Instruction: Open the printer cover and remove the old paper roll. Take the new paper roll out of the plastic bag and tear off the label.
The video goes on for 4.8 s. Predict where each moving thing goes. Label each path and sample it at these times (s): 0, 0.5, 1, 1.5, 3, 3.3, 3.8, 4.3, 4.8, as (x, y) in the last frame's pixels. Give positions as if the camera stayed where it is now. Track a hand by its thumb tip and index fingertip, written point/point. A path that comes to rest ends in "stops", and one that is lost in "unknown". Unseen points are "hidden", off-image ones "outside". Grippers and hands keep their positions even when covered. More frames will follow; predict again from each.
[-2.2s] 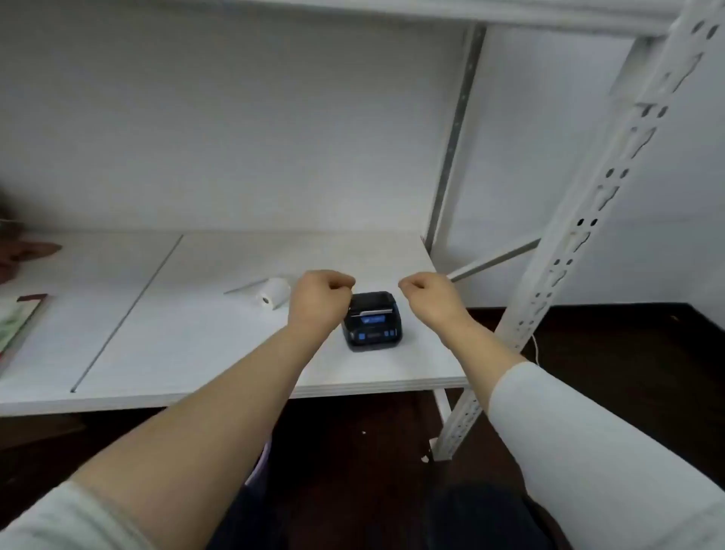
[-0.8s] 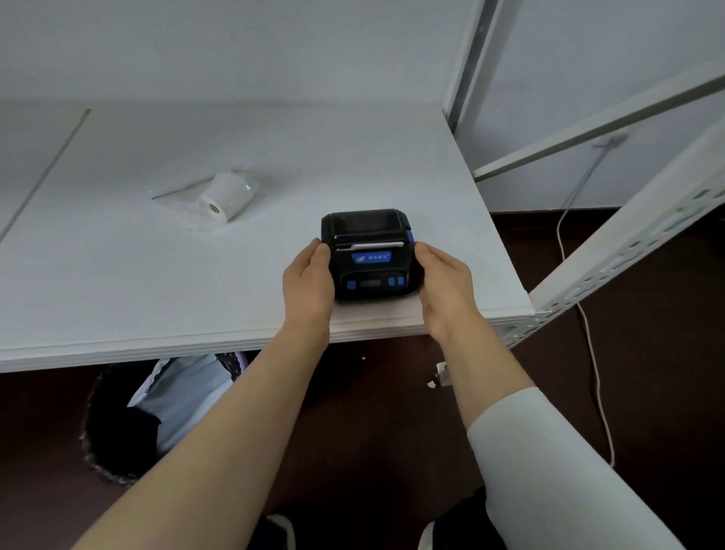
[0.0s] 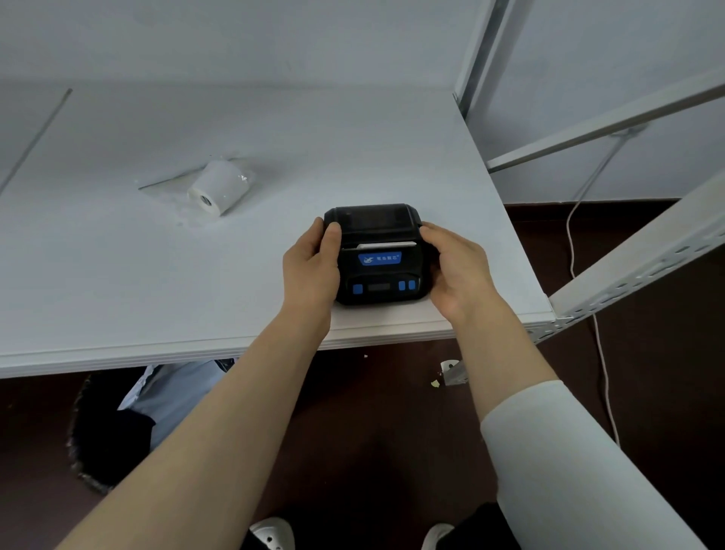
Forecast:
black portable printer: (377, 255) (377, 255) (380, 255) (378, 255) (381, 237) stops
leftover white paper strip: (384, 245) (385, 245) (386, 251) (379, 236) (171, 270) (107, 281) (125, 268) stops
full white paper roll: (219, 187) (219, 187) (219, 187) (219, 187) (219, 187) (219, 187) (211, 187) (219, 187) (237, 213)
clear plastic zip bag: (193, 191) (193, 191) (193, 191) (193, 191) (193, 191) (193, 191) (199, 192) (207, 191) (233, 183)
left hand: (333, 226)/(333, 216) (330, 227)/(324, 218) (331, 218)/(325, 202) (333, 242)/(310, 197) (155, 263)/(156, 250) (100, 284)/(103, 257) (112, 236)/(82, 207) (139, 229)/(139, 217) (230, 217)/(229, 217)
right hand: (415, 234)/(407, 224) (415, 236)/(408, 225) (415, 236)/(419, 217) (425, 242)/(426, 199) (224, 262)/(210, 236) (191, 270)/(192, 244) (212, 199)/(214, 166) (199, 196)/(229, 145) (193, 244)/(272, 165)

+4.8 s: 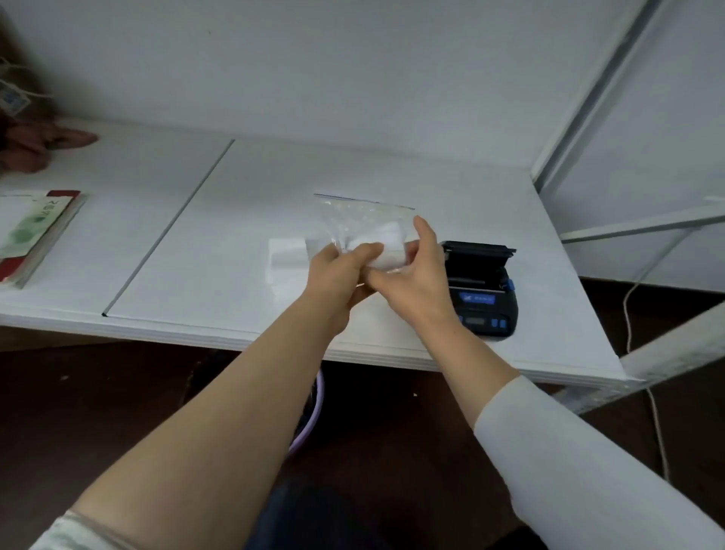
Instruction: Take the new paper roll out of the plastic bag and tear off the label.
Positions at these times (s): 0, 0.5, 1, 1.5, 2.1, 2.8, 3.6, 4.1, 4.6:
full white paper roll: (378, 247) (382, 294) (377, 285) stops
clear plastic zip bag: (365, 225) (396, 260) (381, 280) (404, 282) (399, 284) (394, 280) (401, 273) (406, 273) (410, 283)
left hand: (382, 249)/(375, 250) (380, 277)/(373, 280) (384, 284)/(344, 258) (396, 279)/(400, 262) (426, 304)/(427, 308) (408, 297)/(411, 311) (405, 301)/(410, 289) (394, 292)/(404, 279) (384, 285)/(395, 266)
right hand: (357, 264)/(412, 217) (443, 288)/(439, 283) (425, 321)/(420, 313) (427, 309)/(420, 317) (421, 324)/(424, 328) (421, 312)/(418, 317) (422, 299)/(435, 287) (435, 300)/(422, 279) (431, 300)/(430, 276)

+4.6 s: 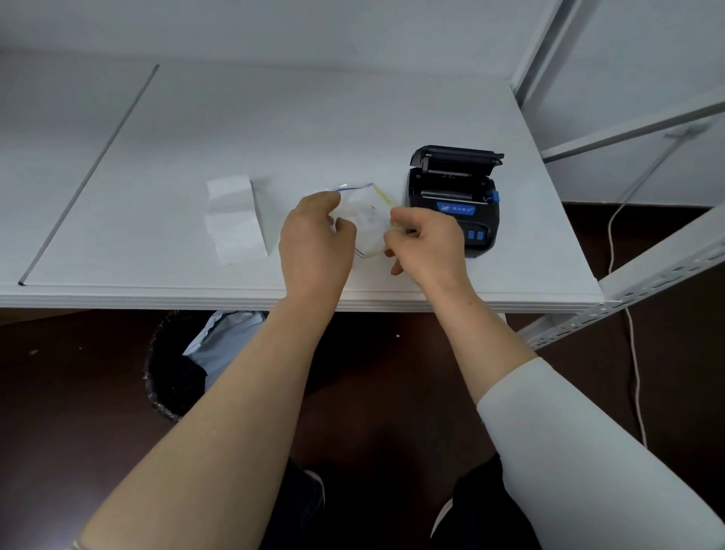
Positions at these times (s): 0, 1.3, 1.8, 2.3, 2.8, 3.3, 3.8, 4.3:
full white paper roll: (360, 218) (353, 242) (371, 239) (387, 211) (398, 204) (391, 213) (374, 214) (370, 213)
clear plastic zip bag: (360, 215) (346, 231) (332, 228) (310, 211) (345, 183) stops
red-bordered sticker label: hidden hidden hidden (370, 219) (390, 197) (392, 210) (393, 214) (391, 220)
left hand: (334, 221)/(346, 198) (311, 212)/(324, 221) (344, 236)/(309, 223) (317, 221)/(285, 217) (345, 209)/(322, 159) (380, 209)/(378, 192) (399, 224)/(375, 194) (401, 221)/(375, 191)
right hand: (392, 234)/(390, 207) (398, 253)/(381, 224) (350, 258)/(382, 217) (380, 221)/(401, 189) (409, 210)/(404, 208) (414, 194)/(397, 201) (402, 202)/(398, 191) (394, 212)/(395, 211)

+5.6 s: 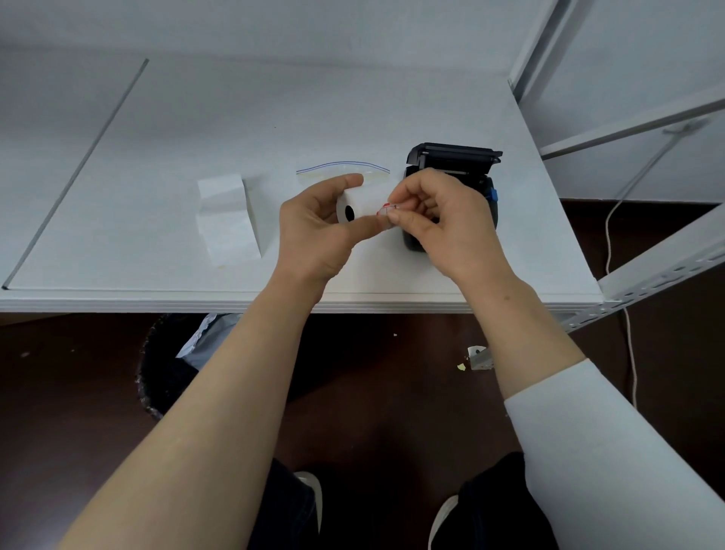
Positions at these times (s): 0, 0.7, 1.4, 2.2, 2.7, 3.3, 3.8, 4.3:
red-bordered sticker label: (386, 212) (387, 213) (384, 219) (380, 216) (395, 205) (393, 238) (376, 164) (376, 181)
left hand: (394, 216)/(363, 184) (397, 213)/(367, 182) (377, 209)/(367, 186) (357, 196)/(357, 183) (340, 190)/(340, 177) (347, 186)/(351, 195) (341, 174)/(365, 196) (355, 194)/(340, 179)
right hand: (390, 210)/(390, 199) (387, 210)/(395, 204) (398, 205)/(394, 203) (394, 203)/(390, 200) (393, 214)/(394, 173) (422, 245)/(375, 175) (377, 212)/(383, 197) (384, 188)/(383, 190)

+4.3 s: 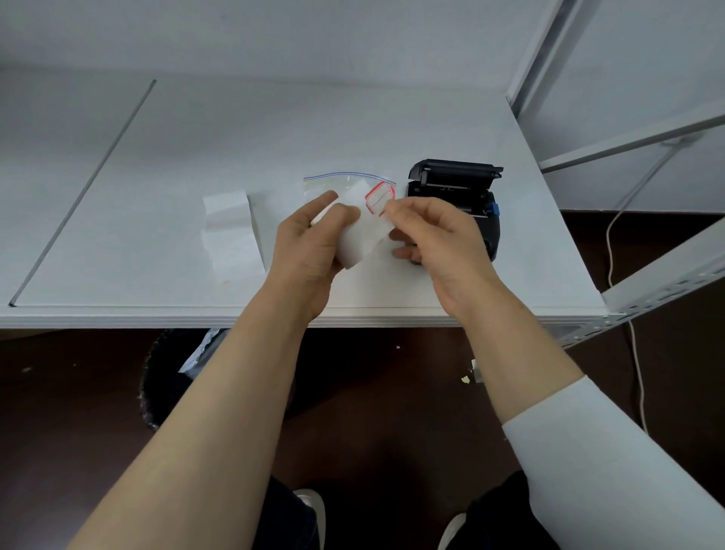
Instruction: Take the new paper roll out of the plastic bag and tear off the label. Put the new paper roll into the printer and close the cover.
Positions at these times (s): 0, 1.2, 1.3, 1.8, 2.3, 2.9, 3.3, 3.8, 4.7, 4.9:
black portable printer: (460, 197) (460, 197) (460, 197) (460, 197) (460, 197) (460, 197) (460, 197) (460, 197) (462, 216) (463, 238)
full white paper roll: (359, 230) (343, 251) (343, 251) (334, 245) (300, 232) (307, 234) (356, 245) (393, 246) (488, 211) (493, 237)
red-bordered sticker label: (379, 198) (362, 233) (361, 234) (366, 221) (335, 195) (345, 217) stops
left hand: (359, 210)/(344, 195) (362, 211)/(360, 217) (362, 212)/(359, 216) (343, 208)/(342, 214) (296, 193)/(293, 200) (304, 193)/(309, 199) (382, 189)/(363, 195) (402, 213)/(381, 199) (424, 210)/(425, 218) (418, 238)/(420, 241)
right hand: (387, 205)/(387, 206) (358, 236)/(378, 231) (359, 235)/(378, 230) (368, 223)/(384, 220) (336, 196)/(341, 200) (351, 193)/(346, 193) (361, 231)/(370, 239) (416, 238)/(431, 191) (515, 188)/(504, 205) (515, 209)/(506, 223)

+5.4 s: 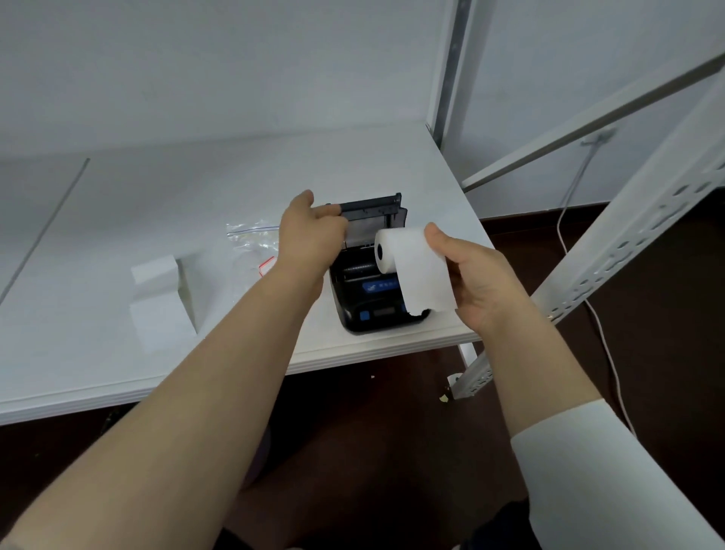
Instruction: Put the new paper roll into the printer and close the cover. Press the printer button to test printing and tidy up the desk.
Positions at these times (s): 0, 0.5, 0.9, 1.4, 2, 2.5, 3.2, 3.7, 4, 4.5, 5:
full white paper roll: (404, 252) (377, 256) (363, 256) (368, 267) (374, 268) (375, 267) (374, 255) (373, 255) (372, 254) stops
left hand: (336, 230)/(308, 195) (328, 252)/(329, 213) (358, 255)/(349, 239) (340, 261)/(357, 271) (336, 296)/(360, 274) (387, 311)/(364, 254) (308, 274)/(323, 267) (345, 260)/(337, 276) (341, 268)/(339, 282) (355, 306)/(370, 281) (367, 305)/(362, 281)
right hand: (420, 230)/(422, 240) (383, 224)/(395, 260) (372, 230)/(386, 264) (378, 243)/(385, 251) (427, 274)/(382, 245) (420, 238)/(394, 186) (412, 240)/(395, 228) (408, 251)/(407, 248) (409, 259)/(406, 250) (431, 256)/(409, 266) (431, 264)/(408, 272)

